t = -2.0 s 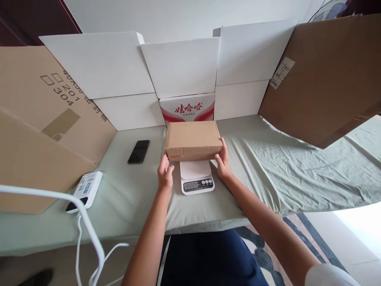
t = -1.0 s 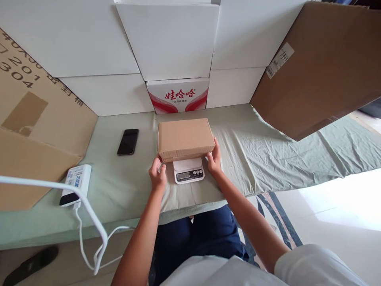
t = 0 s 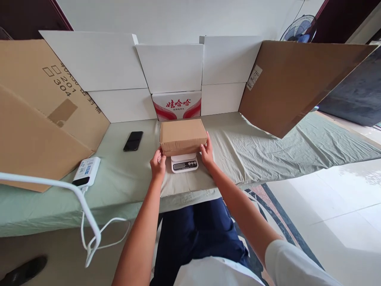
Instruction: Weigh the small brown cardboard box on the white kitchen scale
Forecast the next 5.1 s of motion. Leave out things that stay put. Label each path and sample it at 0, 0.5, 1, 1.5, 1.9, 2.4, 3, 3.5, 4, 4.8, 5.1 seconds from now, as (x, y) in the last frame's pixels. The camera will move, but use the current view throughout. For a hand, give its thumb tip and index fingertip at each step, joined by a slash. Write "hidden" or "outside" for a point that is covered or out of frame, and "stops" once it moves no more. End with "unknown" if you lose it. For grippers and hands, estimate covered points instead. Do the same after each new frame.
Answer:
small brown cardboard box: (183, 137) (184, 140) (183, 139) (183, 139) (183, 139) (183, 139) (178, 124) (179, 125) (179, 125) (183, 137) (183, 138)
left hand: (166, 154)/(163, 146) (165, 160)/(162, 151) (165, 159)/(161, 150) (163, 159)/(159, 150) (164, 160)/(161, 150) (166, 160)/(161, 150) (165, 137)/(162, 132) (165, 139)/(162, 131) (166, 141)/(164, 130) (160, 164)/(159, 152) (161, 165)/(160, 152)
right hand: (201, 145)/(205, 133) (203, 149)/(207, 136) (202, 148)/(206, 135) (204, 147)/(208, 135) (203, 148)/(207, 136) (203, 149)/(207, 136) (194, 127)/(196, 118) (196, 128)/(199, 121) (194, 129)/(197, 121) (203, 151)/(206, 137) (205, 149)/(206, 136)

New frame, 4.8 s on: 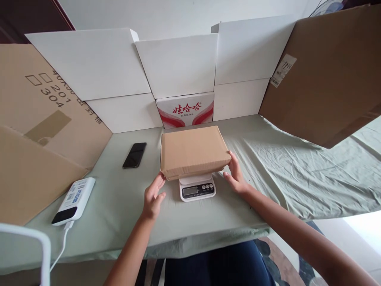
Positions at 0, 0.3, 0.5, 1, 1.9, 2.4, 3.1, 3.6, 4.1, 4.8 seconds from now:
small brown cardboard box: (194, 153) (194, 154) (194, 156) (194, 156) (190, 140) (188, 134) (187, 136) (188, 136) (188, 134) (197, 151)
left hand: (164, 191)/(164, 172) (165, 191)/(164, 173) (164, 191)/(163, 173) (158, 188)/(149, 167) (161, 175)/(157, 158) (170, 155)/(168, 149) (161, 154)/(158, 142) (169, 155)/(167, 142) (171, 159)/(166, 143) (169, 192)/(166, 173)
right hand: (223, 173)/(226, 152) (225, 170)/(225, 151) (225, 170)/(225, 152) (229, 166)/(230, 147) (225, 156)/(225, 135) (208, 139)/(209, 128) (216, 136)/(218, 127) (211, 138)/(212, 127) (207, 142)/(210, 127) (223, 172)/(234, 150)

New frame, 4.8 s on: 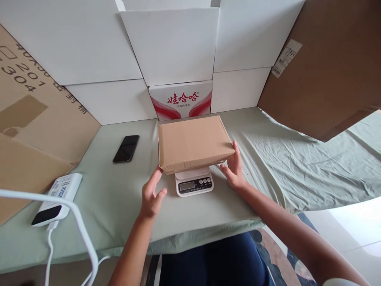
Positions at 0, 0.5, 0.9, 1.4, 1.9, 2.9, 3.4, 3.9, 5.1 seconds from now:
small brown cardboard box: (195, 144) (191, 148) (190, 149) (191, 149) (191, 144) (185, 131) (186, 129) (191, 140) (189, 149)
left hand: (165, 187)/(161, 167) (162, 187)/(157, 167) (163, 186)/(157, 167) (161, 184)/(154, 164) (159, 178)/(155, 161) (160, 148)/(155, 138) (168, 149)/(165, 136) (165, 177)/(160, 158) (159, 182)/(150, 163)
right hand: (222, 166)/(234, 143) (219, 164)/(224, 142) (219, 164)/(224, 142) (225, 160)/(228, 139) (223, 156)/(224, 135) (208, 134)/(213, 121) (209, 134)/(211, 120) (218, 162)/(228, 137) (226, 160)/(231, 138)

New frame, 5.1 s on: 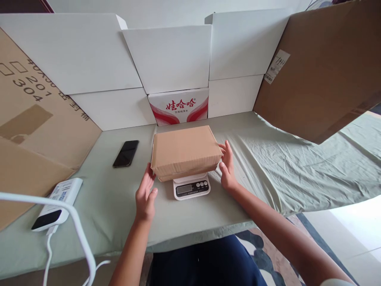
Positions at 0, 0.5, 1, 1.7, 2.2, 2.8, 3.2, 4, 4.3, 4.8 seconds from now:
small brown cardboard box: (186, 153) (185, 151) (184, 131) (183, 134) (184, 129) (187, 152) stops
left hand: (156, 185)/(148, 167) (158, 183)/(157, 168) (164, 151)/(164, 145) (166, 152)/(166, 144) (166, 160)/(160, 145) (164, 186)/(160, 170) (164, 187)/(160, 170) (159, 185)/(148, 167) stops
right hand: (221, 163)/(225, 141) (217, 162)/(217, 142) (204, 136)/(207, 123) (202, 138)/(207, 126) (206, 143)/(214, 125) (214, 164)/(218, 145) (215, 164)/(217, 147) (226, 159)/(229, 142) (225, 159)/(223, 144) (222, 160)/(218, 145)

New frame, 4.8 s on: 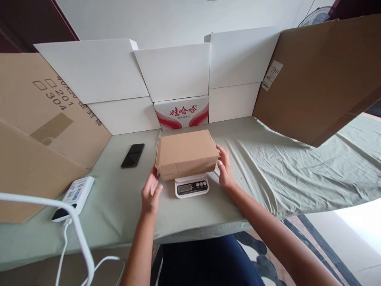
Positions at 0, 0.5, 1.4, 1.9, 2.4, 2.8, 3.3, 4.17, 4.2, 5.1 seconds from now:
small brown cardboard box: (187, 154) (187, 154) (186, 154) (181, 129) (185, 138) (185, 138) (184, 136) (188, 153) stops
left hand: (161, 182)/(155, 166) (162, 182)/(155, 166) (165, 183)/(160, 167) (165, 158)/(162, 145) (171, 157)/(170, 147) (168, 158)/(164, 144) (170, 159)/(166, 142) (168, 185)/(159, 167) (168, 185)/(158, 167) (164, 182)/(153, 165)
right hand: (219, 161)/(216, 147) (219, 160)/(215, 146) (216, 161)/(214, 145) (210, 145)/(210, 128) (203, 143)/(205, 131) (206, 142)/(208, 131) (202, 145)/(205, 131) (210, 168)/(217, 147) (210, 168)/(217, 147) (224, 158)/(226, 143)

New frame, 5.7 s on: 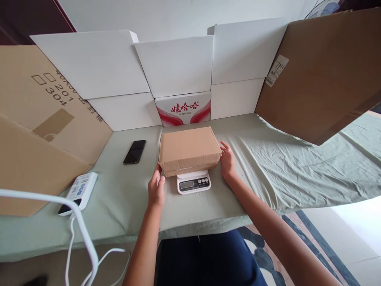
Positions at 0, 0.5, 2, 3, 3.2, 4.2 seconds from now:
left hand: (163, 175)/(160, 162) (166, 175)/(163, 161) (167, 175)/(165, 162) (167, 174)/(165, 161) (167, 175)/(166, 162) (169, 177)/(167, 164)
right hand: (227, 148)/(220, 142) (225, 148)/(217, 143) (222, 153)/(221, 138) (215, 157)/(215, 140) stops

